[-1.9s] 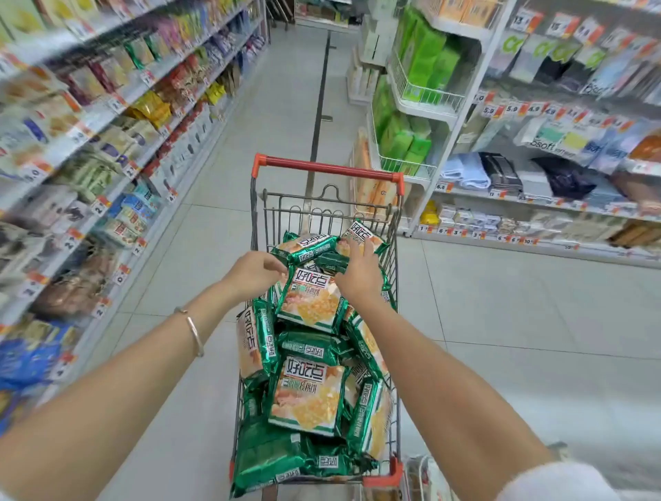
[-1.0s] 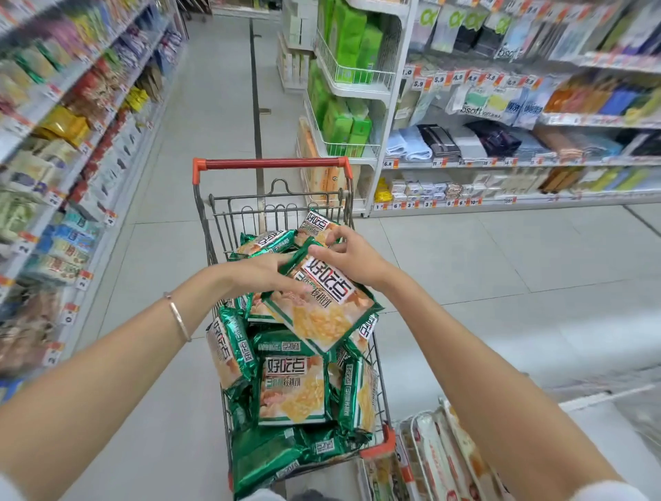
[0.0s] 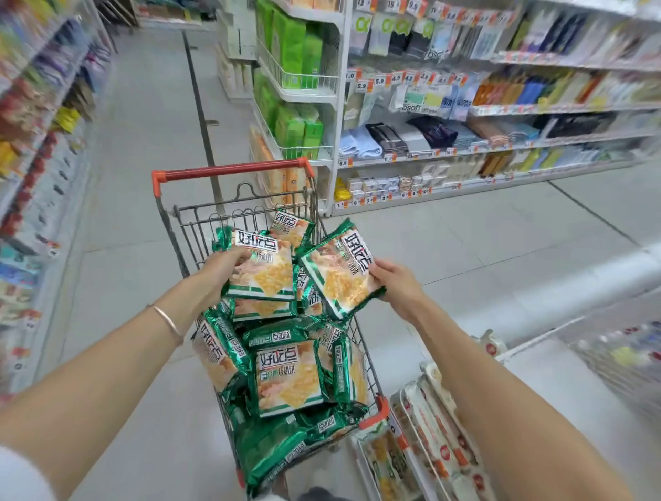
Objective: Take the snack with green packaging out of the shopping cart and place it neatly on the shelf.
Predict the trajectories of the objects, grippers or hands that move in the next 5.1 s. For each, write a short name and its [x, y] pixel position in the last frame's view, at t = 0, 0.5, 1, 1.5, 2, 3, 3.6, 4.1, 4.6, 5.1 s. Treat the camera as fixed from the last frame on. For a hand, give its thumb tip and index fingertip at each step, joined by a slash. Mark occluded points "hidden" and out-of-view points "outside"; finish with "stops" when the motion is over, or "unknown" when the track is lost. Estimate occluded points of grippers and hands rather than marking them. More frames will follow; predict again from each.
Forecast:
green cracker packet: [258, 267] [410, 362] outside [598, 417] [593, 379] [562, 370] stops
green cracker packet: [343, 269] [381, 379] [522, 381] [628, 383] [626, 353] [614, 339] stops
green cracker packet: [277, 333] [277, 333] [277, 333] [277, 333] [277, 333] [277, 333] [277, 333] [275, 324] [291, 293] [217, 294]
left hand: [255, 255]/[251, 269] [405, 342]/[395, 350] [603, 392]/[613, 378] [571, 400]/[627, 345] [563, 369]/[612, 332] [504, 339]/[518, 297] [249, 270]/[249, 250] [192, 299]/[185, 289] [271, 279]/[263, 293] [215, 291]/[214, 299]
right hand: [368, 270]/[359, 267] [430, 322]/[465, 311] [631, 415]/[638, 403] [574, 416]/[610, 397] [568, 381]/[605, 371] [560, 378]/[600, 350] [341, 335]/[336, 304] [290, 317]/[293, 296] [309, 258]/[309, 276] [304, 355]/[312, 356]

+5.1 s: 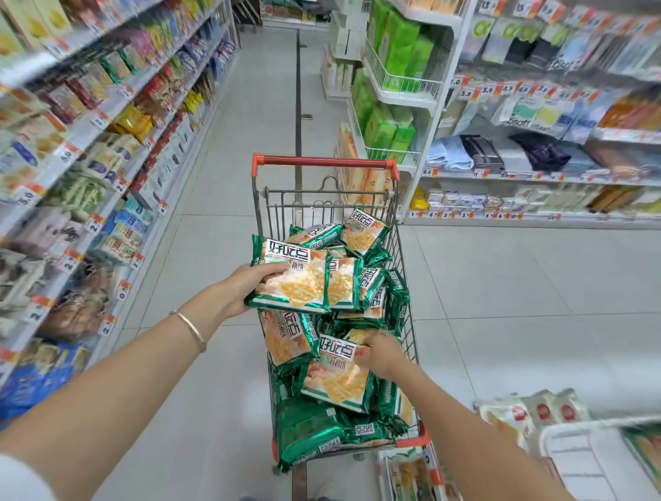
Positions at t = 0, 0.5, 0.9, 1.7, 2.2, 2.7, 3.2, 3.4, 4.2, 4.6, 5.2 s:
green cracker packet: [292, 275] [323, 275] [379, 305] outside outside [652, 485] [657, 477] [654, 468] stops
green cracker packet: [339, 373] [400, 292] [363, 344] [591, 439] outside outside outside outside stops
green cracker packet: [288, 337] [288, 337] [288, 337] [288, 337] [288, 337] [288, 337] [288, 337] [288, 337] [288, 337] [294, 333] [260, 310]
green cracker packet: [344, 283] [344, 283] [344, 283] [344, 283] [344, 283] [344, 283] [344, 283] [344, 283] [344, 283] [344, 283] [322, 282]
left hand: [291, 272]/[288, 278] [299, 230]/[303, 271] [372, 305]/[372, 307] outside [655, 488]/outside [627, 473]/outside [625, 465]/outside [625, 447]/outside [287, 298]/[285, 274] [285, 310]/[271, 292] [254, 295]/[255, 306]
right hand: [357, 355]/[365, 358] [420, 274]/[408, 278] [407, 288]/[397, 297] outside outside [649, 491]/outside outside outside [335, 343]/[351, 332] [316, 314]/[318, 315] [339, 282]/[348, 282]

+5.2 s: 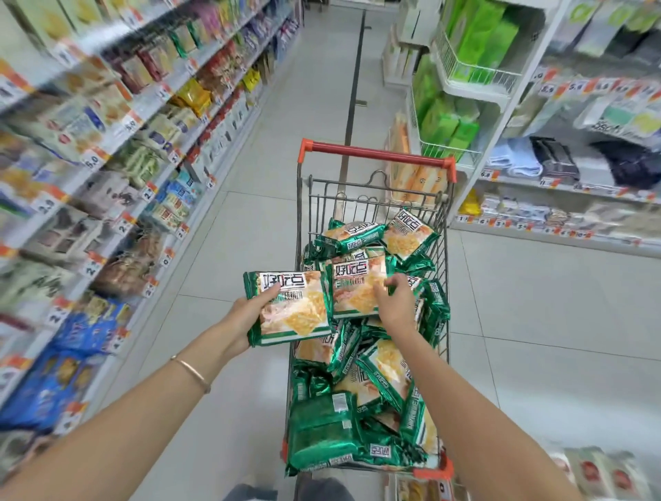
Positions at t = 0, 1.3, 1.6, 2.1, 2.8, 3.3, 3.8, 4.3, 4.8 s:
green cracker packet: [289, 307] outside outside outside outside outside outside outside outside
green cracker packet: [357, 285] hidden hidden outside outside outside outside outside outside
left hand: [285, 289]/[284, 300] outside outside outside outside outside outside [650, 475]/[625, 426] [331, 310]/[326, 308]
right hand: [376, 287]/[385, 289] outside outside outside outside outside outside outside [389, 389]/[405, 370]

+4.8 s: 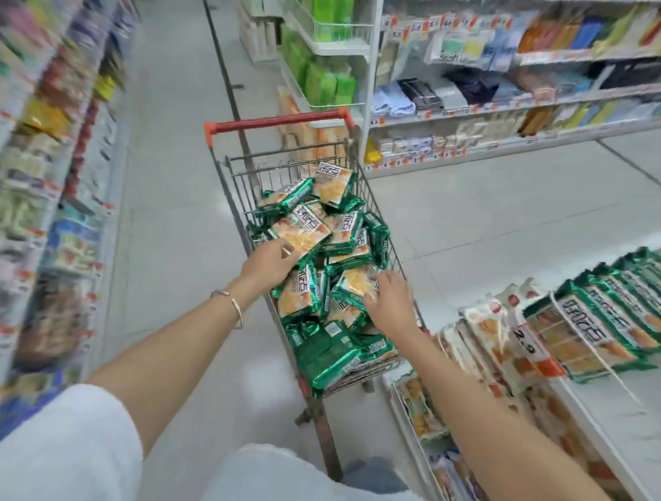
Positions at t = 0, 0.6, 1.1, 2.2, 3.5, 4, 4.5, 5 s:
green cracker packet: [297, 292] [301, 288] [318, 264] [383, 277] outside outside outside outside
green cracker packet: [356, 286] [378, 278] [372, 284] [364, 310] outside outside outside outside
left hand: [300, 251]/[294, 254] [312, 263]/[309, 271] [326, 243]/[294, 257] [367, 233]/[355, 269] outside outside outside [533, 297]/[540, 268]
right hand: [366, 294]/[373, 277] [380, 314]/[378, 281] [396, 293]/[398, 274] [406, 257]/[388, 275] outside outside outside [588, 350]/[638, 318]

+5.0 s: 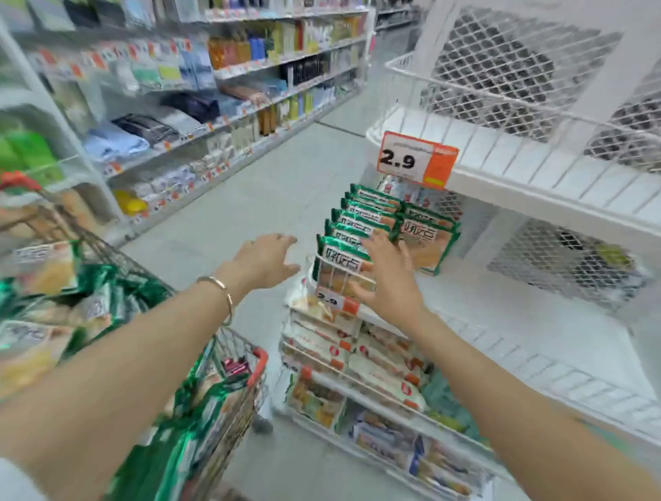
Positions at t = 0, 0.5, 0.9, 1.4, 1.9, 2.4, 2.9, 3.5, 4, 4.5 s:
green cracker packet: [154, 470] [154, 470] [137, 454] [93, 435] [45, 431] [163, 348] [419, 258] [430, 276] [421, 270] [419, 268]
green cracker packet: [149, 408] [149, 408] [149, 408] [173, 414] [173, 359] [139, 400] [408, 302] [448, 249] [436, 242] [430, 236]
left hand: [299, 266]/[293, 239] [112, 362]/[111, 346] [40, 431]/[45, 427] [55, 413]/[55, 443] outside/[3, 442] [109, 309]/[132, 336] [428, 228]/[379, 240] [423, 267]/[412, 232] [406, 278]/[411, 220] [411, 250]/[399, 204]
right hand: [349, 282]/[360, 240] [219, 384]/[192, 358] [157, 437]/[129, 429] [189, 421]/[173, 390] [178, 343]/[193, 341] [168, 315]/[165, 344] [427, 252]/[416, 266] [432, 290]/[449, 259] [427, 282]/[458, 236] [425, 276]/[428, 237]

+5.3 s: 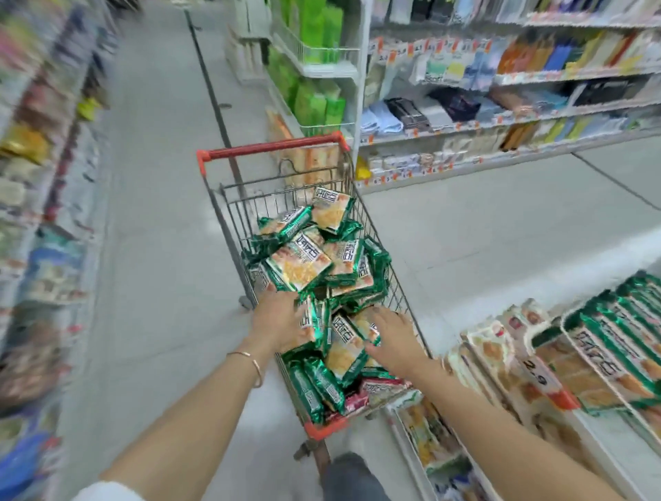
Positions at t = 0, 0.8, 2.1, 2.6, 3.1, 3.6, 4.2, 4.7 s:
green cracker packet: [299, 262] [307, 262] [404, 301] outside outside [652, 451] [641, 436] [639, 432]
green cracker packet: [344, 259] [355, 244] [394, 333] [568, 399] outside outside outside outside
left hand: [306, 309]/[297, 313] [325, 242]/[305, 237] [416, 280]/[398, 292] outside outside outside outside outside
right hand: [360, 340]/[366, 308] [371, 234]/[368, 237] [448, 280]/[420, 293] outside outside outside outside outside

